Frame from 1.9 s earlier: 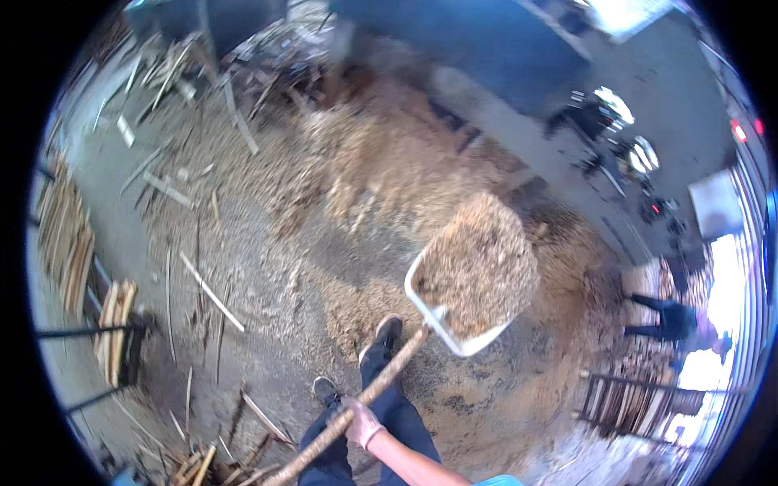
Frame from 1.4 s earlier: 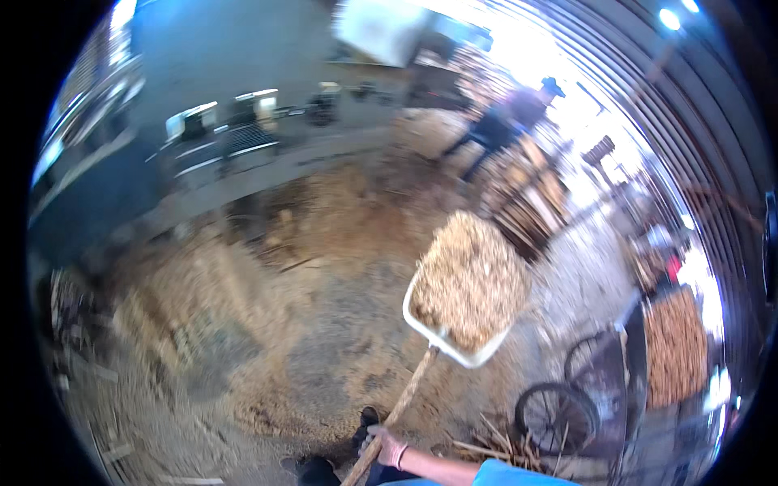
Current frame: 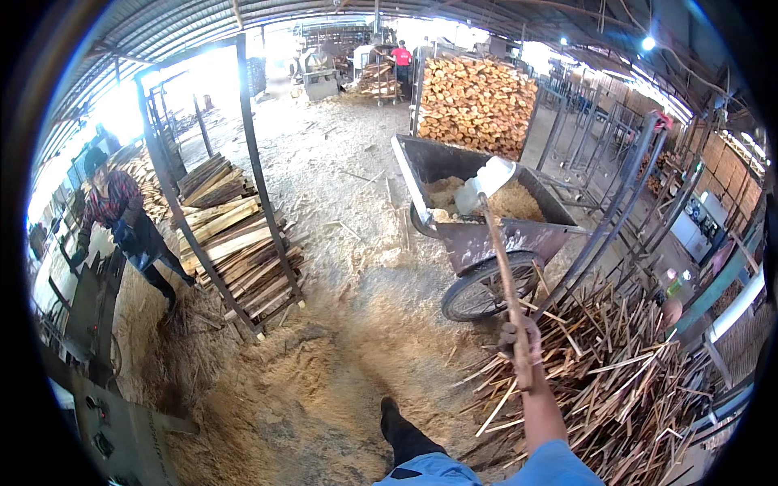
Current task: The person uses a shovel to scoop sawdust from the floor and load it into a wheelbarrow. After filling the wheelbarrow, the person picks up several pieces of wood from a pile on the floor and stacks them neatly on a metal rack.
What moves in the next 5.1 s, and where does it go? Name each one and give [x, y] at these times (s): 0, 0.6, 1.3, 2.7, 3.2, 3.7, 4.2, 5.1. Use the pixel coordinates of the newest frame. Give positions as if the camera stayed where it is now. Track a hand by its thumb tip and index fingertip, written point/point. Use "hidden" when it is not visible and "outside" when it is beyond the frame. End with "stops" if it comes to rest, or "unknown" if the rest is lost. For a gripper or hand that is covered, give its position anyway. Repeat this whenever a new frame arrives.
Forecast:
white scoop shovel with wooden handle: [490, 219] [501, 229] [512, 233] [512, 233] [512, 233] [512, 233] [512, 233] [511, 244]
dark two-wheeled metal wheelbarrow: [486, 233] [486, 233] [464, 218] [466, 217] [479, 215] [482, 227] [488, 221] [488, 221]
left hand: outside/[328, 485] [317, 383]/[318, 376] [364, 211]/[366, 201] [420, 202]/[427, 199] [416, 208]/[427, 203] [419, 204]/[433, 195] [427, 200]/[442, 188] [508, 278]/[525, 273]
right hand: [526, 319]/[510, 313] [534, 308]/[519, 305] [446, 241]/[454, 255] [463, 269]/[466, 269] [461, 250]/[465, 259] [518, 292]/[532, 314] [408, 308]/[412, 322] [289, 362]/[288, 360]

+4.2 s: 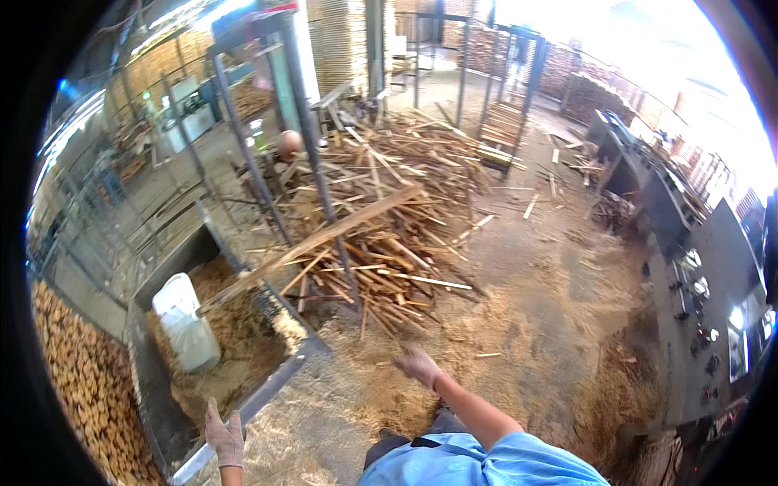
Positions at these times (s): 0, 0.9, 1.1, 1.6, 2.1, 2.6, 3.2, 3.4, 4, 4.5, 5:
white scoop shovel with wooden handle: [241, 287] [263, 281] [241, 330] [250, 286] [250, 286] [250, 286] [250, 286] [250, 286] hidden hidden hidden
left hand: [237, 417]/[209, 397] [327, 256]/[318, 236] [296, 306]/[281, 283] outside [455, 343]/[451, 343] [494, 354]/[492, 361] [523, 263]/[517, 271] [509, 261]/[505, 266] [536, 213]/[532, 217] [524, 195]/[520, 198] [521, 163]/[519, 167]
right hand: [395, 366]/[398, 359] [514, 438]/[513, 441] [547, 378]/[547, 385] [472, 285]/[473, 289] [525, 274]/[523, 275] [612, 218]/[605, 209] [612, 141]/[606, 136] [603, 134]/[596, 126] [596, 124]/[590, 118] [583, 114]/[578, 110] [590, 212]/[591, 222]

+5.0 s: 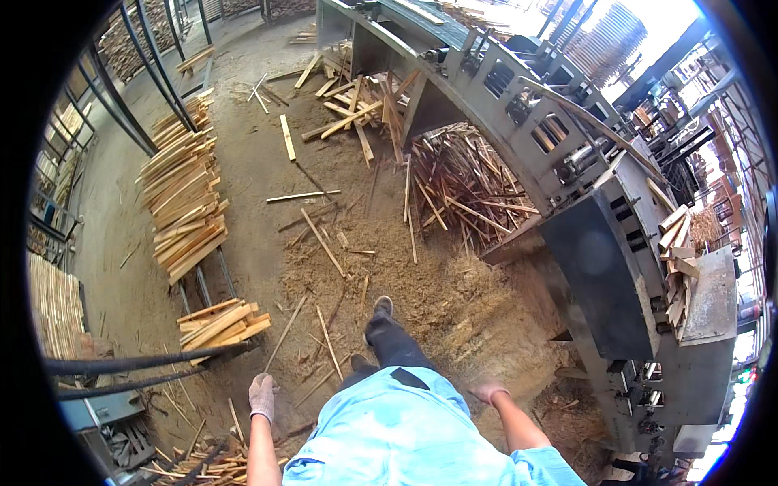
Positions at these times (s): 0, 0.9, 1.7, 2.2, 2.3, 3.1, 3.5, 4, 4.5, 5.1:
pale yellow wooden plank: [351, 118] [351, 118] [351, 118] [351, 118] [351, 118] [351, 118] [360, 122] [334, 117] stops
small bunch of tan wooden planks: hidden hidden hidden hidden hidden [397, 109] [404, 108] [360, 110] [327, 127] [327, 127]
left hand: [271, 378]/[272, 375] [275, 322]/[273, 324] [254, 183]/[253, 187] [263, 213]/[264, 221] [275, 203]/[276, 214] [334, 136]/[329, 130] [359, 136]/[357, 129] [336, 122]/[338, 129] [335, 125]/[324, 125] [360, 117]/[347, 118]
right hand: [468, 387]/[475, 387] [418, 263]/[421, 268] [401, 178]/[406, 187] [374, 102]/[380, 109] [375, 91]/[380, 98] [392, 120]/[408, 122] [396, 125]/[406, 126] [358, 112]/[364, 114] [371, 99]/[383, 93] [371, 115]/[383, 114]

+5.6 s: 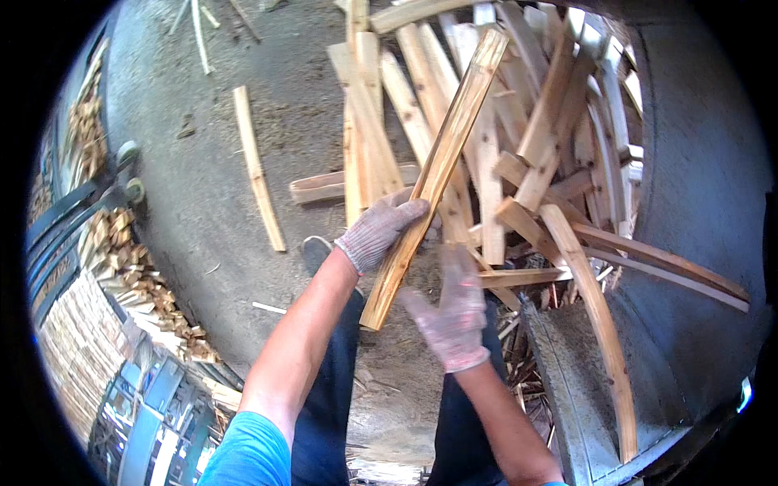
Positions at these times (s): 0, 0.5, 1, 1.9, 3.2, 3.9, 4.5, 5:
pale yellow wooden plank: [372, 131] [372, 131] [380, 145] [380, 150] [380, 150] [380, 150] hidden hidden
light narrow wooden plank: [255, 170] [256, 167] [257, 164] [346, 149] [346, 149] [346, 149] hidden hidden
brown bark-edged wooden slat: [432, 182] [258, 193] [229, 188] stops
orange-tan wooden plank: [605, 328] [605, 328] [605, 328] [540, 245] hidden hidden hidden hidden
pair of pale wooden planks: hidden hidden hidden [443, 173] [338, 358] [262, 300] [342, 156] [337, 164]
pair of tan wooden planks: hidden hidden hidden hidden [427, 129] [471, 84] [356, 135] [356, 135]
wide pale wooden plank: hidden hidden hidden hidden [362, 83] [362, 83] [403, 29] [417, 22]
left hand: [428, 204]/[429, 205] [260, 212]/[270, 210] [274, 200]/[258, 195] [476, 283]/[479, 250] [282, 427]/[273, 403] [256, 420]/[259, 406] [373, 226]/[366, 227] [358, 230]/[347, 231]
right hand: [415, 289]/[454, 245] [374, 227]/[396, 190] [379, 201]/[407, 185] [548, 278]/[565, 262] [364, 43]/[395, 22] outside [374, 73]/[413, 83] [409, 60]/[445, 60]

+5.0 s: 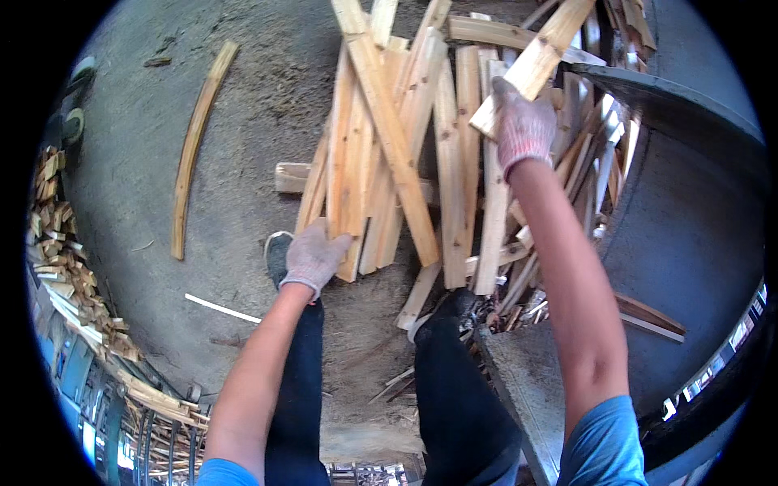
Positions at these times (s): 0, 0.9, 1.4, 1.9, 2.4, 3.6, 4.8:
pair of pale wooden planks: [349, 158] [341, 131] stops
long knotty wooden plank: [450, 170] [447, 166] [406, 154] [405, 166] stops
long whitish wooden plank: [495, 188] [483, 175] [422, 173] [436, 173] stops
thin dark-edged wooden strip: hidden hidden [467, 221] [440, 245] [420, 274] [215, 122] hidden
narrow bark-edged wooden slat: hidden hidden [545, 228] [545, 228] [545, 228] [198, 190] [172, 183]
left hand: [347, 237]/[328, 233] [460, 183]/[425, 168] [401, 212]/[381, 166] [429, 291]/[428, 270] [423, 287]/[408, 283] [214, 196]/[192, 181] [213, 316]/[209, 313]
right hand: [489, 87]/[508, 98] [481, 157]/[509, 160] [424, 225]/[436, 215] [423, 287]/[414, 275] [415, 318]/[426, 307] [523, 203]/[548, 208] [526, 208]/[539, 214]

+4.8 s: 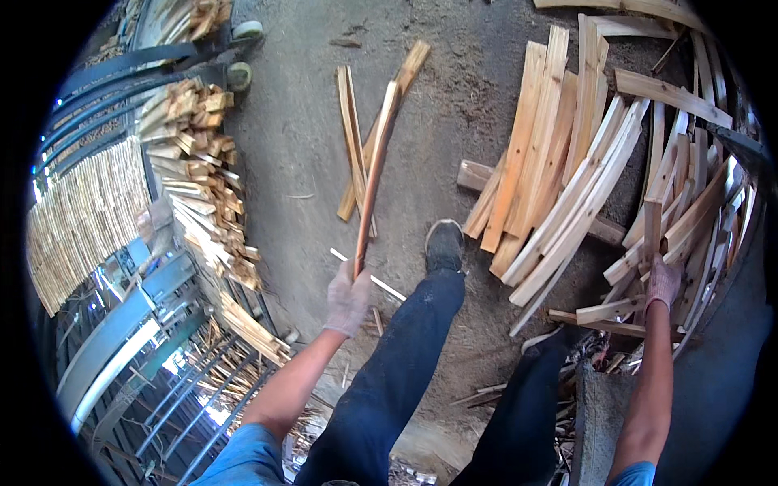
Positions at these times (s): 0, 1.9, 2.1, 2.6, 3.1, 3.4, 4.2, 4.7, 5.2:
narrow bark-edged wooden slat: [374, 176] [362, 154] stops
large bundle of wooden planks: hidden [652, 270] [625, 274] [618, 338] [576, 383] [556, 414] [469, 441] [438, 349] [432, 341]
left hand: [367, 272]/[362, 269] [658, 271]/[638, 211] [633, 287]/[612, 250] [638, 357]/[614, 313] [573, 424]/[559, 379] [556, 458]/[542, 408] [467, 480]/[454, 447] [442, 327]/[458, 328] [417, 405]/[405, 376]
right hand: [656, 255]/[665, 265] [672, 280]/[658, 279] [633, 279]/[626, 282] [648, 338]/[626, 325] [593, 406]/[585, 383] [574, 436]/[569, 411] [478, 473]/[495, 431] [449, 323]/[451, 322] [449, 387]/[466, 359]

